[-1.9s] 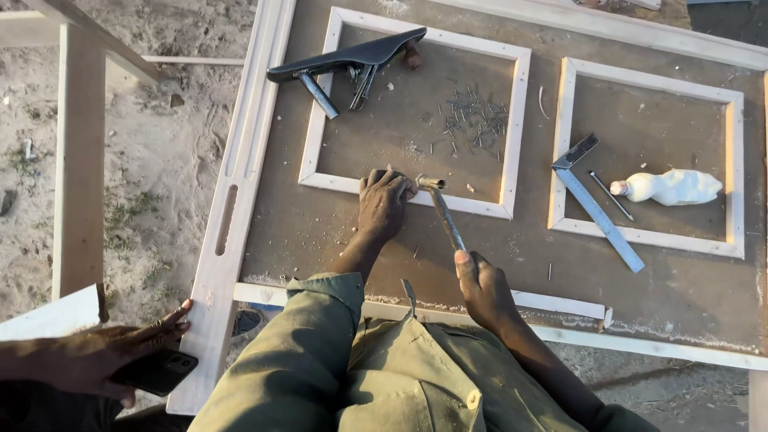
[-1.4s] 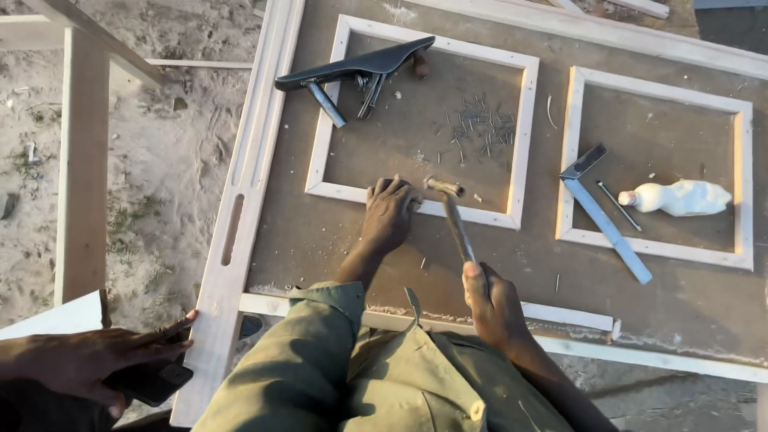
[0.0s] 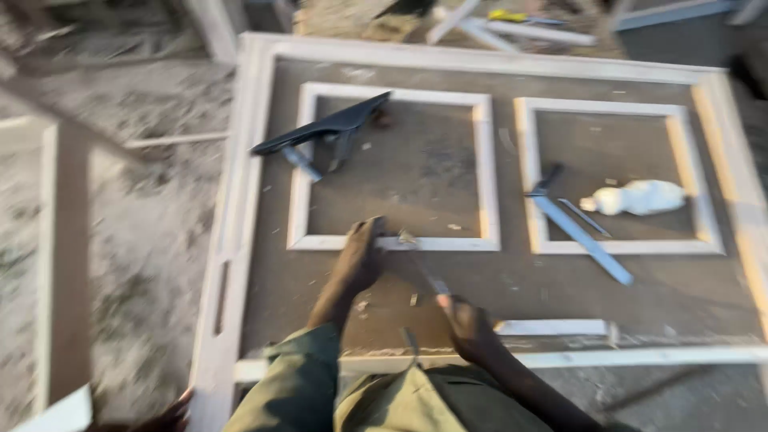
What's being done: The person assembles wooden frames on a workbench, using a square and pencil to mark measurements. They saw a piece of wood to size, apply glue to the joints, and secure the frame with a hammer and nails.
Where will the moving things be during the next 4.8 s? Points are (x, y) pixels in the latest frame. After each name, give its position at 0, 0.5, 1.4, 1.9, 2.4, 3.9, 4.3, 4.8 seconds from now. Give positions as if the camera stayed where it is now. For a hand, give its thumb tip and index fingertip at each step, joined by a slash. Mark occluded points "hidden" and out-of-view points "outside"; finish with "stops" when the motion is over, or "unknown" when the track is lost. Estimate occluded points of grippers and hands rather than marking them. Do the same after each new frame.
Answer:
metal-handled hammer: (430, 277) (449, 300) (446, 304) hidden hidden (351, 251) (354, 249) (407, 237)
thin dark nail punch: hidden (354, 13) (354, 13) hidden hidden (306, 253) (310, 253) (346, 250)
left hand: (376, 248)/(381, 218) (387, 252)/(388, 226) (381, 70)/(384, 78) (355, 24)/(356, 19) (360, 9)/(363, 14) (305, 259)/(306, 264) (307, 261)/(301, 256) (346, 261)/(358, 257)
right hand: (445, 293)/(443, 313) (440, 324)/(465, 343) (479, 307)/(475, 301) unknown

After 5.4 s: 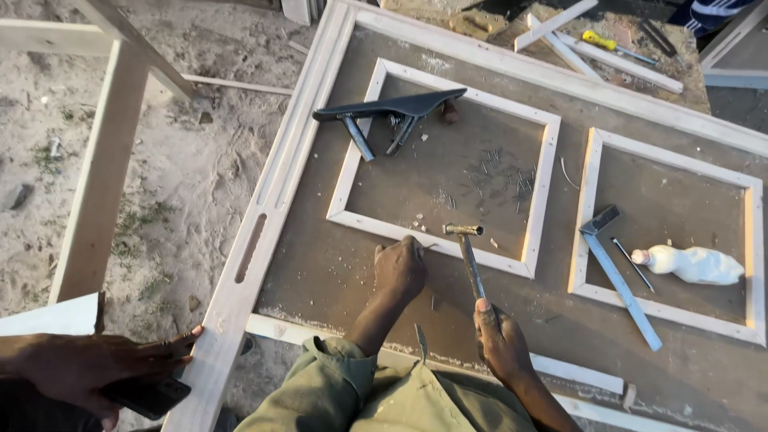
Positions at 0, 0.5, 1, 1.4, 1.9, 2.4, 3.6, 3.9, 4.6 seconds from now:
metal-handled hammer: (472, 270) (485, 256) (512, 264) (555, 301) (543, 305) (614, 334) (568, 315) (561, 314) (551, 307)
thin dark nail punch: (427, 248) (428, 249) (432, 247) (510, 255) (507, 258) (508, 261) (508, 266) (508, 264) (508, 260)
left hand: (416, 253)/(414, 259) (414, 261)/(416, 260) (424, 252)/(421, 255) (494, 248)/(502, 251) (484, 254)/(499, 253) (483, 254)/(498, 253) (488, 259)/(494, 253) (504, 252)/(502, 257) (487, 252)/(498, 255)
right hand: (482, 306)/(482, 334) (495, 299)/(491, 331) (511, 301)/(501, 329) (555, 332)/(542, 367) (546, 338)/(531, 372) (569, 360)/(549, 355) (543, 346)/(541, 367) (543, 345)/(543, 367) (544, 337)/(526, 356)

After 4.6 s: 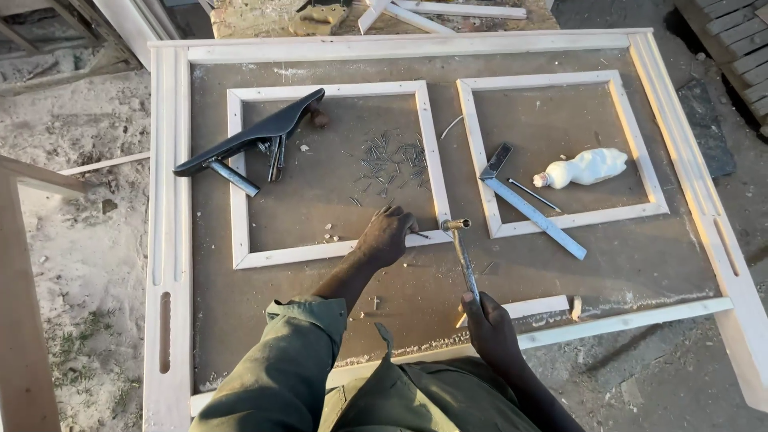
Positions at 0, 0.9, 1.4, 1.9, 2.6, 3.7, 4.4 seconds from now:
metal-handled hammer: (464, 264) (489, 234) (427, 258) (454, 5) (395, 3) stops
black hand plane: (256, 136) (256, 136) (256, 136) (256, 136) (259, 126) hidden outside
thin dark nail punch: (419, 234) (425, 223) (423, 290) hidden hidden hidden hidden
left hand: (402, 234)/(413, 232) (410, 227)/(424, 226) (415, 290)/(416, 281) (284, 254)/(253, 245) (287, 237)/(258, 230) stops
right hand: (467, 294)/(463, 317) (474, 269)/(483, 297) (431, 299)/(450, 313) (463, 45)/(478, 59) (277, 89)/(277, 64) unknown

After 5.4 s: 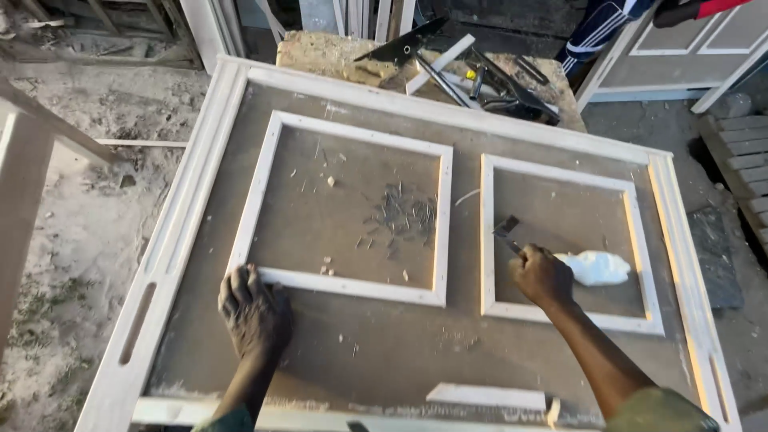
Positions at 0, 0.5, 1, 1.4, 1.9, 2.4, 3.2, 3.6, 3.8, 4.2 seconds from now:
steel try square: (514, 244) (467, 61) (474, 95) stops
white plastic glue bottle: (593, 268) (593, 268) (593, 268) (593, 268) (593, 268) (568, 209) (523, 86) (536, 86) stops
thin curved wood sliver: (467, 196) (467, 196) (467, 196) (463, 202) (425, 398) stops
left hand: (279, 291)/(251, 267) (286, 268)/(260, 248) (287, 264)/(264, 248) (288, 270)/(264, 254) (281, 276)/(256, 257) (278, 276)/(252, 258) (294, 253)/(268, 241) (295, 264)/(270, 250) (291, 274)/(266, 258) (353, 259)/(329, 213)
right hand: (519, 259)/(526, 263) (479, 73)/(481, 76) (451, 125)/(450, 127) (473, 200)/(467, 191) (504, 300)/(492, 296) (556, 220)/(571, 200) (534, 94)/(535, 96) (506, 89)/(497, 92) (436, 178)/(416, 161) (412, 211)/(397, 189)

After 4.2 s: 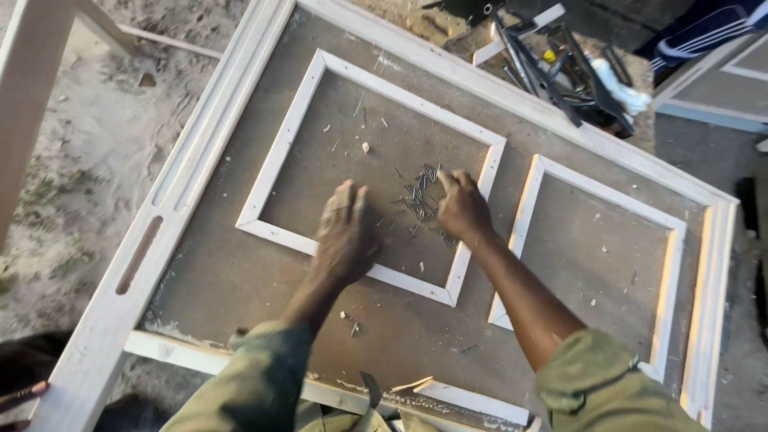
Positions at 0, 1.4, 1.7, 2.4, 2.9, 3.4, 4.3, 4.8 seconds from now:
bunch of small nails: (424, 198) (431, 228) (429, 234) (395, 236) (368, 235) (360, 251) (383, 263) (340, 319)
left hand: (375, 239)/(363, 187) (430, 231)/(429, 233) (424, 228)/(423, 231) (386, 206)/(387, 227) (369, 219)/(371, 223) (352, 217)/(361, 235) (379, 234)/(387, 252) (346, 290)/(332, 314)
right hand: (448, 201)/(438, 174) (433, 227)/(434, 228) (422, 235)/(426, 226) (440, 205)/(434, 195) (411, 242)/(407, 238) (416, 237)/(419, 235) (439, 254)/(441, 241) (446, 248)/(452, 222)

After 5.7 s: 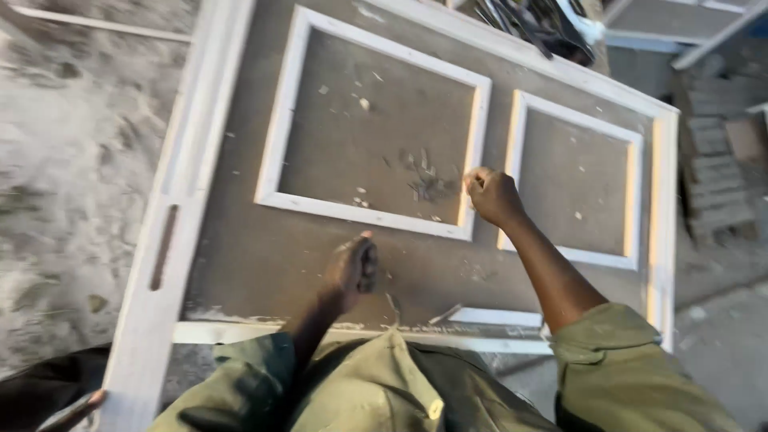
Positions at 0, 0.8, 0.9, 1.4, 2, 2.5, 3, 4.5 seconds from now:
bunch of small nails: (365, 264) (369, 270) (358, 275) (361, 267) (375, 283) (372, 289) (373, 286) (370, 295)
left hand: (373, 233)/(375, 254) (364, 240)/(379, 259) (355, 239)/(367, 261) (353, 237)/(367, 261) (377, 251)/(384, 271) (375, 256)/(377, 279) stops
right hand: (472, 184)/(471, 187) (395, 267)/(398, 274) (403, 271)/(407, 275) (382, 274)/(384, 274) (452, 221)/(467, 203) (453, 220)/(466, 197) stops

